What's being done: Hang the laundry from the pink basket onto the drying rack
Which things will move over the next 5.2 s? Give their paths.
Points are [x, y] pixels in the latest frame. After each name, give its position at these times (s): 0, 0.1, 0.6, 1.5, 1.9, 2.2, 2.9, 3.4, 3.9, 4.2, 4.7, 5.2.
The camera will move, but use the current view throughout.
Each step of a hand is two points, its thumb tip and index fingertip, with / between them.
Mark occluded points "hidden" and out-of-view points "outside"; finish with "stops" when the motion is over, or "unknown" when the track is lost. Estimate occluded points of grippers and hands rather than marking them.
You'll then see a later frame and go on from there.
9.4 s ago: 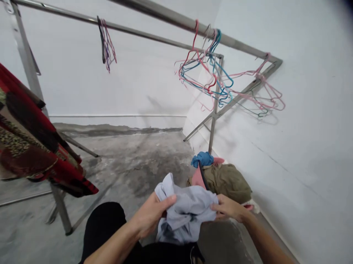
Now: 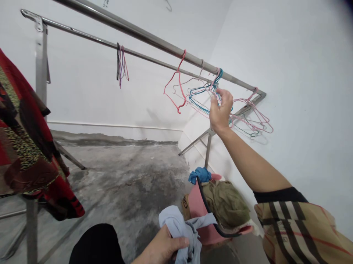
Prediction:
light gray zip-up shirt: [183, 233] [183, 233] [183, 231] [183, 228] [185, 227] [191, 231] [186, 228] [183, 219] [185, 218] [187, 221] [185, 219] [185, 218]
red plastic hanger: [175, 88] [175, 88] [168, 86] [180, 122] [222, 187] [210, 208] [207, 222] [218, 249] [218, 247] [215, 246] [214, 249] [208, 243]
right hand: [212, 98]/[213, 90] [208, 88]/[208, 83] [161, 94]/[168, 95] [189, 141]/[190, 135] [214, 215]/[210, 207] [204, 220]/[202, 216] [217, 226]/[211, 232] [230, 244]/[226, 258] [229, 247]/[225, 263] [222, 245]/[217, 259] [218, 238]/[213, 254] [207, 234]/[205, 250]

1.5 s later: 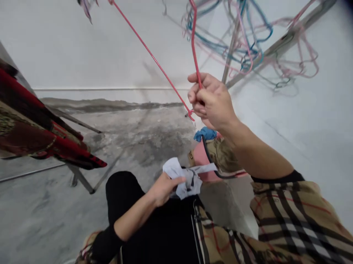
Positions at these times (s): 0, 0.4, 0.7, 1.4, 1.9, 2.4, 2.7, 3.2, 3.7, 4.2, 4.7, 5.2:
light gray zip-up shirt: [185, 180] [187, 179] [193, 181] [188, 179] [186, 173] [187, 173] [189, 175] [187, 173] [187, 172] [193, 166] [197, 172] [181, 171]
red plastic hanger: [168, 48] [229, 146] [212, 162] [209, 173] [217, 192] [217, 191] [215, 191] [214, 192] [208, 188] [220, 180] [226, 167] [216, 148]
left hand: [188, 179]/[187, 173] [184, 167]/[182, 164] [188, 169]/[186, 165] [184, 169]/[180, 165] [183, 161]/[178, 158] [186, 161]/[180, 157] [191, 166]/[184, 159] [189, 164]/[181, 159] [196, 171]/[190, 167] [208, 191]/[204, 190] [188, 158]/[194, 151] [178, 154]/[183, 146]
right hand: [191, 92]/[191, 81] [217, 171]/[213, 165] [206, 172]/[204, 168] [217, 176]/[211, 179] [229, 189]/[223, 197] [227, 192]/[222, 202] [221, 191]/[215, 199] [218, 187]/[212, 195] [208, 183]/[205, 193] [216, 170]/[212, 178] [224, 161]/[218, 167] [205, 163]/[202, 174]

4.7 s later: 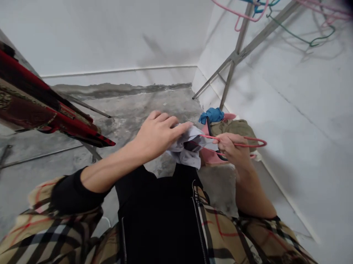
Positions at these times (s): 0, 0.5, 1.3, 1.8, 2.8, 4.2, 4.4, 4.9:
light gray zip-up shirt: [188, 147] [174, 147] [166, 146] [166, 135] [165, 137] [167, 132] [163, 131] [163, 132]
red plastic hanger: [221, 142] [210, 121] [192, 118] [165, 101] [166, 121] [138, 118] [131, 114] [132, 116]
left hand: [179, 132]/[187, 126] [167, 127]/[174, 121] [150, 129]/[157, 122] [131, 123]/[134, 115] [128, 113]/[130, 114] [122, 123]/[128, 121] [116, 123]/[118, 123] [117, 124]/[119, 123]
right hand: [219, 135]/[213, 143] [203, 141]/[199, 153] [183, 128]/[182, 131] [211, 113]/[206, 116] [207, 122]/[202, 131] [219, 94]/[218, 95] [218, 92]/[215, 93] [217, 92]/[214, 91]

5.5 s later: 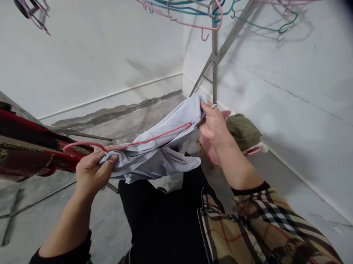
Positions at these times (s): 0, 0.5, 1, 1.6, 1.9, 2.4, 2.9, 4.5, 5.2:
light gray zip-up shirt: [160, 149] [137, 152] [140, 157] [153, 148] [140, 139] [136, 151] [135, 158] [140, 187] [146, 161]
red plastic hanger: [130, 144] [103, 134] [108, 144] [121, 143] [81, 135] [94, 132] [122, 129] [128, 180] [144, 127]
left hand: [115, 155]/[120, 151] [90, 142]/[91, 135] [92, 154]/[98, 147] [123, 147]/[124, 142] [91, 136]/[92, 129] [95, 134]/[102, 127] [79, 134]/[84, 109] [152, 160]/[156, 148] [103, 153]/[114, 146]
right hand: [198, 99]/[199, 99] [180, 128]/[178, 116] [179, 123]/[180, 125] [174, 130]/[175, 130] [183, 122]/[178, 112] [170, 124]/[168, 121] [172, 124]/[173, 126] [181, 155]/[169, 149] [190, 127]/[185, 126]

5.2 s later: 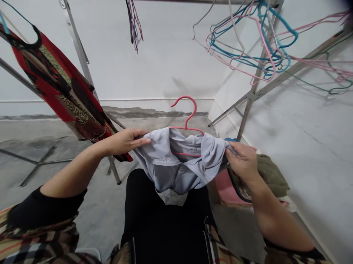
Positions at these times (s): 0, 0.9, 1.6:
light gray zip-up shirt: [178, 161] [169, 149] [173, 155]
red plastic hanger: [185, 133] [163, 113] [165, 117]
left hand: [152, 142]/[156, 140] [129, 122]/[127, 116] [130, 124]/[131, 121]
right hand: [224, 148]/[218, 146] [223, 138]/[220, 142] [233, 125]/[221, 127]

